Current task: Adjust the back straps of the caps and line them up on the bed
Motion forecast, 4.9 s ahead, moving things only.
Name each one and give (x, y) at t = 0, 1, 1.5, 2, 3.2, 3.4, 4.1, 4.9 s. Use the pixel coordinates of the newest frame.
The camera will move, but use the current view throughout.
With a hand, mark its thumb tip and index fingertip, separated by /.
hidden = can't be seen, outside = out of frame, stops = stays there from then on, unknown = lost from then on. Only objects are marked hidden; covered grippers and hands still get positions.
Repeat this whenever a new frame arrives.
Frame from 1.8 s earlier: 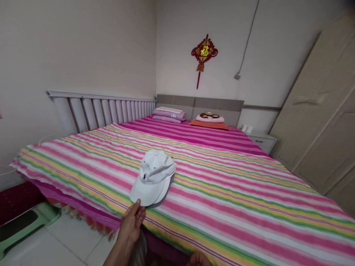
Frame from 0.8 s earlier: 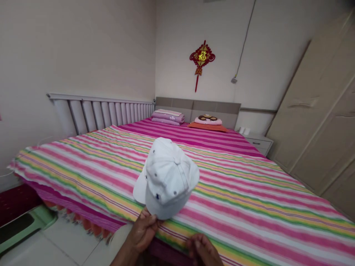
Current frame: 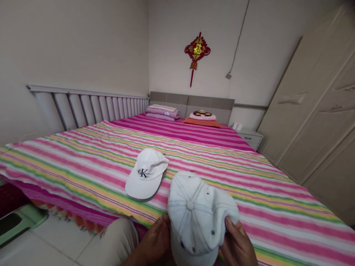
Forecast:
light blue baseball cap: (199, 216) (201, 233) (196, 239) (194, 248) (193, 257) (194, 257) (195, 254) (191, 258)
left hand: (167, 215)/(175, 218) (175, 203)/(179, 200) (176, 203)/(181, 201) (183, 205)/(184, 205) (204, 225)/(203, 212) (201, 223)/(199, 209) (193, 206)/(195, 202) (191, 208)/(194, 203)

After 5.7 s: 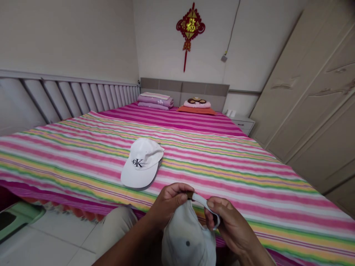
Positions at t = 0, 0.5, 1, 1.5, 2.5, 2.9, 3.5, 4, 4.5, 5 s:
light blue baseball cap: (188, 239) (190, 241) (189, 243) (189, 246) (189, 245) (189, 248) (189, 248) (188, 247) (188, 249) (187, 244)
left hand: (189, 196)/(192, 190) (192, 202)/(197, 196) (191, 204)/(198, 197) (193, 207)/(199, 199) (192, 207)/(191, 189) (192, 207)/(190, 188) (190, 206)/(186, 187) (190, 207)/(187, 187) (192, 209)/(189, 189) (195, 211)/(198, 211)
right hand: (207, 200)/(207, 215) (203, 201)/(206, 213) (200, 203)/(204, 216) (201, 205)/(206, 215) (197, 205)/(200, 218) (200, 203)/(200, 217) (197, 207)/(199, 217) (197, 204)/(198, 217) (194, 204)/(197, 217) (197, 204)/(200, 218)

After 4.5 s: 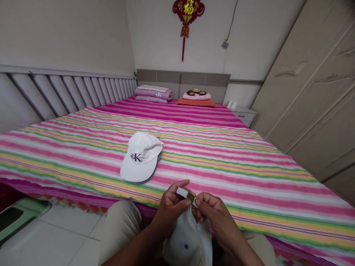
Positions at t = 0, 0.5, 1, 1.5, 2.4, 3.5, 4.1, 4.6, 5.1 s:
light blue baseball cap: (187, 240) (187, 235) (188, 235) (188, 239) (187, 242) (193, 243) (194, 245) stops
left hand: (191, 202)/(188, 182) (194, 203)/(198, 203) (189, 202)/(191, 199) (192, 207)/(191, 201) (186, 193)/(192, 202) (191, 205)/(193, 201) (195, 210)/(192, 201) (195, 208)/(193, 201) (194, 203)/(193, 208)
right hand: (194, 197)/(197, 209) (197, 197)/(199, 210) (199, 197)/(199, 211) (196, 200)/(197, 203) (195, 205)/(199, 200) (201, 205)/(204, 212) (200, 204)/(204, 212) (200, 203)/(200, 210) (201, 201)/(205, 211)

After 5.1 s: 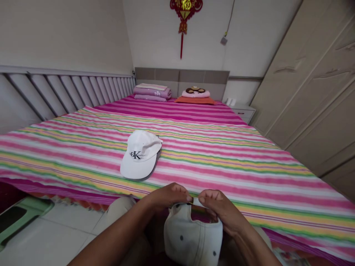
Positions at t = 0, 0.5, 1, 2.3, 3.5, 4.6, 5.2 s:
light blue baseball cap: (192, 237) (194, 237) (191, 232) (205, 216) (204, 210) (207, 195) (199, 200)
left hand: (192, 198)/(191, 202) (189, 204)/(188, 205) (183, 190)/(182, 191) (183, 184)/(186, 191) (188, 166)/(192, 168) (180, 170)/(197, 177) (179, 177)/(187, 182)
right hand: (199, 195)/(202, 206) (201, 192)/(208, 208) (207, 195)/(207, 203) (218, 171)/(215, 171) (226, 185)/(216, 184) (239, 171)/(221, 170) (229, 179)/(204, 178)

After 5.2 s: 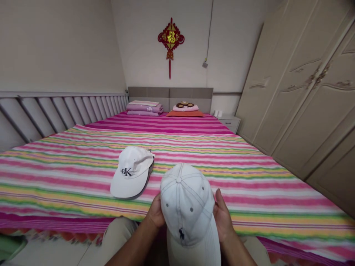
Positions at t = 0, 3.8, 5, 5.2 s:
light blue baseball cap: (190, 213) (212, 205) (229, 201) (239, 193)
left hand: (170, 191)/(178, 195) (192, 196)/(206, 198) (204, 178)/(210, 179) (203, 181)/(210, 186)
right hand: (215, 188)/(193, 189) (236, 196)/(216, 193) (251, 227)/(241, 220) (261, 217)/(256, 211)

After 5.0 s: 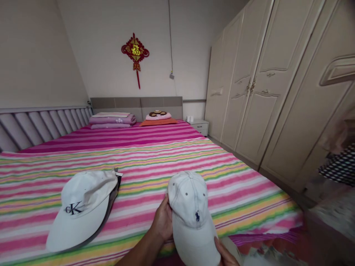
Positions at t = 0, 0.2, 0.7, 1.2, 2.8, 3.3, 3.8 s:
light blue baseball cap: (191, 215) (200, 203) (211, 173) (215, 179) (210, 183) stops
white CK baseball cap: (83, 207) (83, 207) (83, 207) (83, 207) (81, 209) (78, 203) (112, 180)
left hand: (171, 193)/(180, 191) (171, 196)/(180, 199) (168, 206)/(172, 212) (169, 207)/(173, 212) (64, 256)/(65, 255) (64, 239)/(62, 239) (97, 227)/(97, 212)
right hand: (216, 235)/(209, 229) (224, 220)/(221, 213) (226, 184)/(225, 180) (233, 190)/(236, 195) unknown

